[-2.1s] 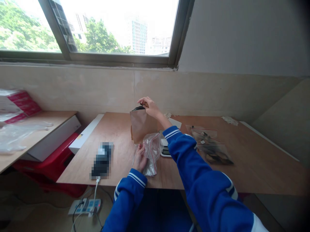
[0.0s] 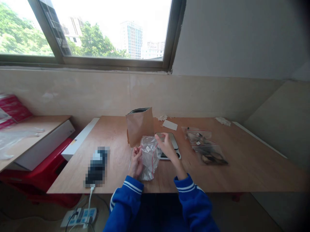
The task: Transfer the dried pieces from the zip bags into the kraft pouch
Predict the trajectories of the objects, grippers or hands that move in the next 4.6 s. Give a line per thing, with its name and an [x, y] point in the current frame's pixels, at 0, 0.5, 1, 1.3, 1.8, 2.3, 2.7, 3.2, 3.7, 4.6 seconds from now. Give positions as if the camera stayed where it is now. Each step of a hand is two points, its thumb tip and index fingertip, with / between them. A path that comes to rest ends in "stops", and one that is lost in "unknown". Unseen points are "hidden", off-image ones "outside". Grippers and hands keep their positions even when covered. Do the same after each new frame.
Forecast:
clear zip bag with red seal: [150, 153] [154, 156] [144, 159] stops
clear zip bag with red seal: [211, 154] [211, 154] [211, 154] [211, 154] [211, 154] [211, 154] [208, 153] [204, 154] [189, 159] [165, 154]
left hand: [142, 150]/[138, 151] [144, 158]/[144, 161] [135, 163]/[137, 166] [124, 163]/[121, 166] [107, 159]/[91, 161] [105, 166]/[88, 168] [105, 169]/[89, 171] [106, 163]/[92, 162] [149, 155]/[150, 156] [168, 160]/[171, 168]
right hand: [156, 135]/[159, 134] [161, 137]/[158, 141] [146, 156]/[150, 150] [145, 161]/[149, 153] [177, 155]/[175, 151] [207, 152]/[204, 146] [207, 147]/[207, 149] [217, 150]/[219, 152] [192, 156]/[193, 157] [169, 165]/[166, 157]

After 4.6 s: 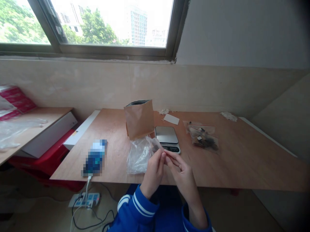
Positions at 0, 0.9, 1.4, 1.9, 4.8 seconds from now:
clear zip bag with red seal: [156, 147] [167, 143] [143, 139] [143, 142] [142, 142]
left hand: [164, 154]/[167, 161] [143, 142]/[150, 143] [137, 139]/[146, 136] [137, 141]/[141, 137] [137, 141]/[143, 138]
right hand: [166, 158]/[163, 150] [177, 134]/[176, 137] [148, 135]/[144, 136] [138, 142]/[141, 139] [146, 134]/[144, 135]

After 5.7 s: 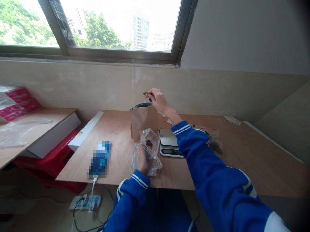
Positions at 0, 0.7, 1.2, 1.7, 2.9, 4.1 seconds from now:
dark dried pieces: [149, 143] [149, 143] [150, 143] [149, 143] [155, 146] [155, 142]
right hand: [149, 94]/[147, 97] [144, 104]/[145, 109] [143, 109]/[149, 111] [144, 108]/[143, 110] [152, 149]/[148, 148] [149, 144]/[151, 142]

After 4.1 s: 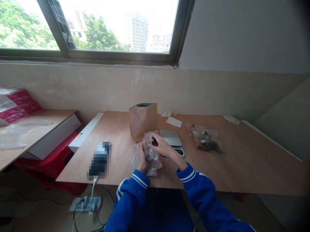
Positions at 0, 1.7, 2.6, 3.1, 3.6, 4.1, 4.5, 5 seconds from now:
clear zip bag with red seal: [150, 147] [149, 145] [147, 143] [147, 143] [147, 143] [150, 141] [156, 137] [158, 138]
dark dried pieces: [155, 142] [156, 140] [145, 100] hidden hidden hidden hidden hidden
left hand: [143, 142]/[146, 141] [144, 142]/[147, 141] [142, 143]/[145, 145] [142, 142]/[146, 143] [142, 142]/[146, 143] [144, 142]/[148, 140] [147, 144]/[150, 140] [153, 148]/[154, 144]
right hand: [148, 144]/[151, 142] [153, 139]/[153, 141] [143, 102]/[142, 102] [143, 109]/[143, 111] [146, 121]/[147, 126] [147, 141]/[144, 134] [155, 132]/[153, 128] [154, 138]/[155, 135]

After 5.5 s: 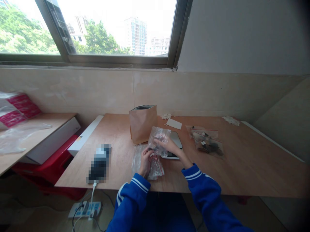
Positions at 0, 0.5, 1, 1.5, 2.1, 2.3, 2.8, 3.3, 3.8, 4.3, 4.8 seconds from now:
clear zip bag with red seal: [158, 140] [157, 140] [160, 142] [153, 141] [152, 142] [153, 142] [153, 142] [154, 143] [164, 147] [159, 146] [148, 157]
dark dried pieces: [151, 149] [151, 148] [151, 147] [161, 129] [141, 104] [142, 103] hidden hidden hidden hidden hidden
left hand: [155, 150]/[154, 148] [153, 148]/[153, 146] [149, 146]/[153, 145] [146, 145]/[147, 143] [146, 145]/[148, 143] [146, 146]/[148, 143] [144, 146]/[148, 142] [145, 146]/[149, 142] [153, 150]/[156, 145] [148, 156]/[148, 151] [145, 163]/[140, 155]
right hand: [154, 140]/[154, 138] [153, 143]/[153, 141] [152, 147]/[153, 145] [163, 131]/[163, 127] [142, 103]/[140, 103] [143, 103]/[142, 102] [147, 106]/[143, 108] [154, 111]/[149, 109] [172, 139]/[171, 140] [161, 160]/[159, 157] [161, 167]/[160, 173]

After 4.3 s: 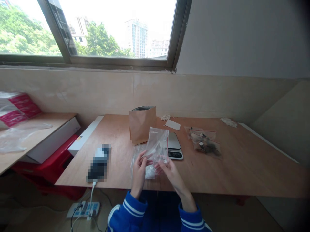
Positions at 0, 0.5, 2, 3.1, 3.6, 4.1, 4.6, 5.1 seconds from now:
clear zip bag with red seal: [157, 146] [149, 156] [147, 160] stops
zip bag of dried pieces: [207, 146] [207, 146] [207, 146] [208, 147] [210, 149] [177, 162] [164, 149] [161, 151]
left hand: [147, 156]/[147, 151] [144, 163]/[139, 155] [158, 162]/[159, 152] [158, 162]/[158, 153] [157, 161]/[158, 153] [163, 154]/[167, 158] stops
right hand: [159, 160]/[158, 156] [159, 166]/[158, 172] [201, 153]/[201, 157] [189, 146]/[199, 140] [209, 147]/[206, 146] [187, 147]/[181, 148] [168, 158]/[166, 153] [164, 160]/[161, 160]

